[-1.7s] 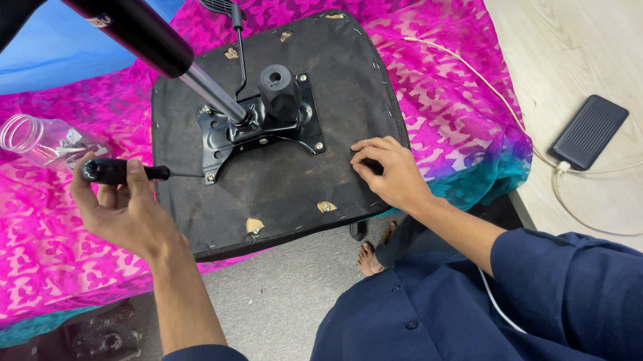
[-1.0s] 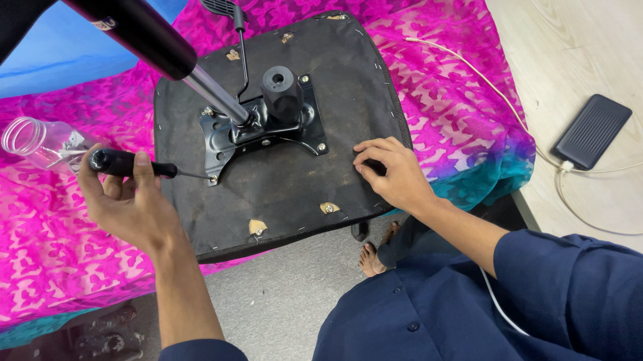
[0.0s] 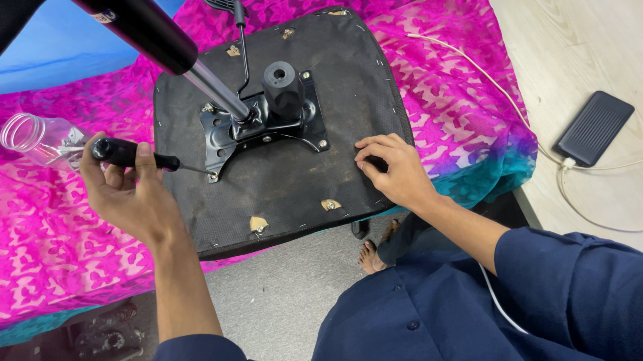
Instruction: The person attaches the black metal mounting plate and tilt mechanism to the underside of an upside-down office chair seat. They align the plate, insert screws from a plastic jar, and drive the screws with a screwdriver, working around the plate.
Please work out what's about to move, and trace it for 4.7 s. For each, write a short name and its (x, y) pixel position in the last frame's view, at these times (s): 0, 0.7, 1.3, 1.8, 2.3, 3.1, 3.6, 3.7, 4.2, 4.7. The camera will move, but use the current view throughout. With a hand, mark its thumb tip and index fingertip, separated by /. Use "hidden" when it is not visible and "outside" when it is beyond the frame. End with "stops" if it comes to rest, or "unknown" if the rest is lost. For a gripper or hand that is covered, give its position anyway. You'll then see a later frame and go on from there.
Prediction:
black-handled screwdriver: (145, 157) (151, 153) (151, 162) (155, 158) (160, 153) (154, 157) (155, 155) stops
left hand: (144, 148)/(106, 138) (152, 145)/(114, 133) (151, 151)/(112, 143) (158, 150)/(121, 135) (161, 145)/(127, 133) (155, 154)/(120, 137) (156, 153)/(123, 134) (155, 148)/(119, 128) (157, 146)/(122, 126) (159, 147)/(124, 126)

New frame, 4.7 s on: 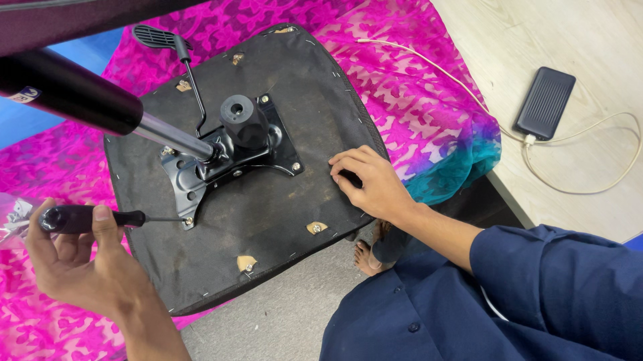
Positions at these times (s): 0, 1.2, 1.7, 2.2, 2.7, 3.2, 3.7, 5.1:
black-handled screwdriver: (102, 219) (104, 221) (114, 211) (120, 208) (121, 208) (122, 205) (122, 203) (143, 198)
left hand: (104, 213)/(55, 201) (105, 214)/(57, 203) (114, 213)/(55, 198) (100, 193)/(69, 184) (89, 188)/(86, 191) (74, 198)/(82, 186) (87, 182)/(81, 177) (130, 169)/(115, 164)
right hand: (336, 180)/(336, 174) (337, 180)/(336, 175) (337, 180)/(336, 175) (336, 180)/(336, 174) (336, 180)/(336, 176) (337, 180)/(337, 175) (337, 180)/(336, 176) (281, 183)/(253, 107)

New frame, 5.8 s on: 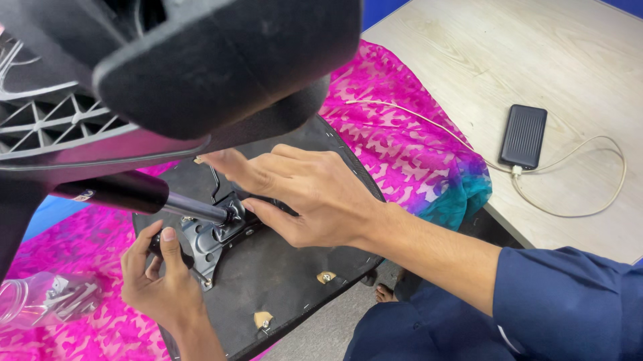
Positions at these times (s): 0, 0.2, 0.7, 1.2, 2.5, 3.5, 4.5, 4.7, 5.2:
black-handled screwdriver: (177, 256) (175, 256) (164, 257) (184, 236) (182, 225) (182, 239) (129, 269) (131, 274) (134, 269)
black five-legged chair base with gas cylinder: (40, 145) (39, 145) (11, 150) stops
left hand: (170, 230)/(161, 225) (168, 230)/(159, 226) (146, 240)/(139, 226) (200, 216)/(188, 214) (186, 216)/(180, 207) (174, 222)/(158, 216) (82, 265)/(76, 260) (83, 268)/(81, 263) (91, 260)/(91, 257)
right hand: (252, 210)/(217, 147) (237, 197)/(182, 163) (249, 214)/(201, 154) (290, 242)/(269, 226) (209, 322)/(159, 291) (216, 337)/(144, 331) (289, 260)/(274, 254) stops

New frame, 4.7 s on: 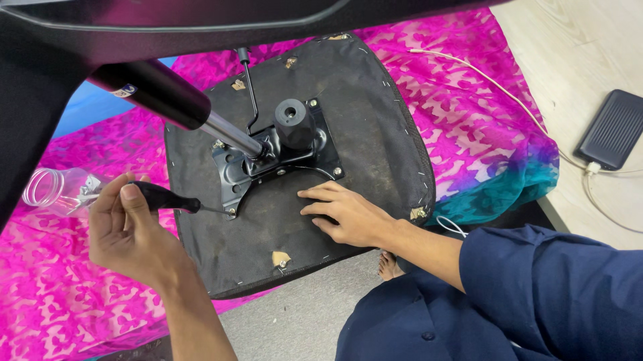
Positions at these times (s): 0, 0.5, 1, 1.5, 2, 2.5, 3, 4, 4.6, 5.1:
black-handled screwdriver: (167, 200) (170, 195) (170, 195) (171, 196) (171, 197) (169, 201) (174, 199) (168, 199) (172, 196) (179, 194)
left hand: (125, 184)/(124, 177) (133, 177)/(134, 174) (129, 177)/(129, 173) (126, 180)/(130, 174) (125, 185)/(128, 177) (146, 182)/(130, 188) (155, 177)/(153, 180) (145, 191)/(127, 177) (141, 191)/(139, 172) (150, 179)/(145, 167)
right hand: (316, 225)/(306, 214) (315, 225)/(305, 215) (313, 221)/(303, 211) (332, 178)/(329, 169) (341, 176)/(339, 169) (339, 177)/(339, 167) (338, 177)/(339, 171) (339, 176)/(340, 170) (339, 176)/(339, 168) (338, 177)/(345, 172)

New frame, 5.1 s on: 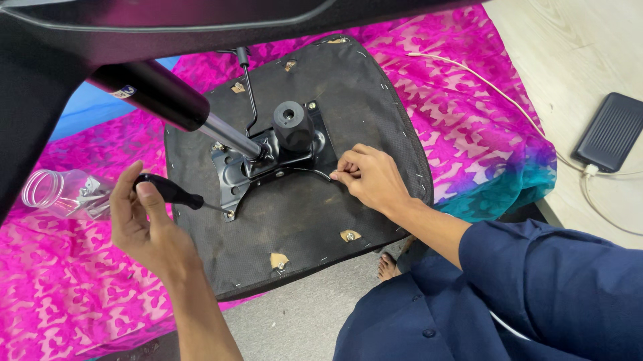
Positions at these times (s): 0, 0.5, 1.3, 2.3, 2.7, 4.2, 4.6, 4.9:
black-handled screwdriver: (175, 194) (178, 198) (175, 193) (180, 192) (183, 203) (182, 202) (183, 198) (190, 198)
left hand: (146, 179)/(141, 167) (157, 175)/(144, 168) (143, 184)/(141, 161) (147, 187)/(152, 164) (171, 182)/(168, 182) (175, 184)/(163, 184) (156, 190)/(148, 169) (174, 180)/(176, 177)

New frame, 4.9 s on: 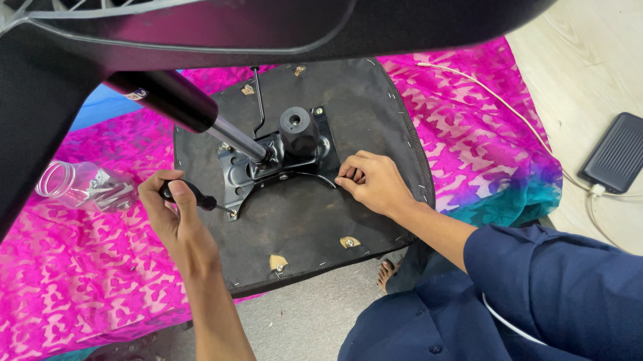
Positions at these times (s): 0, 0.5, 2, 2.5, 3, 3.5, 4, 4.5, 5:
black-handled screwdriver: (192, 197) (199, 192) (187, 202) (190, 207) (186, 207) (187, 211) (180, 220) (179, 214) (188, 212)
left hand: (177, 178)/(179, 175) (169, 177)/(186, 164) (158, 197)/(162, 174) (182, 189)/(180, 181) (168, 197)/(165, 184) (178, 197)/(170, 195) (155, 215)/(149, 204) (156, 215)/(149, 198) (188, 199)/(180, 192)

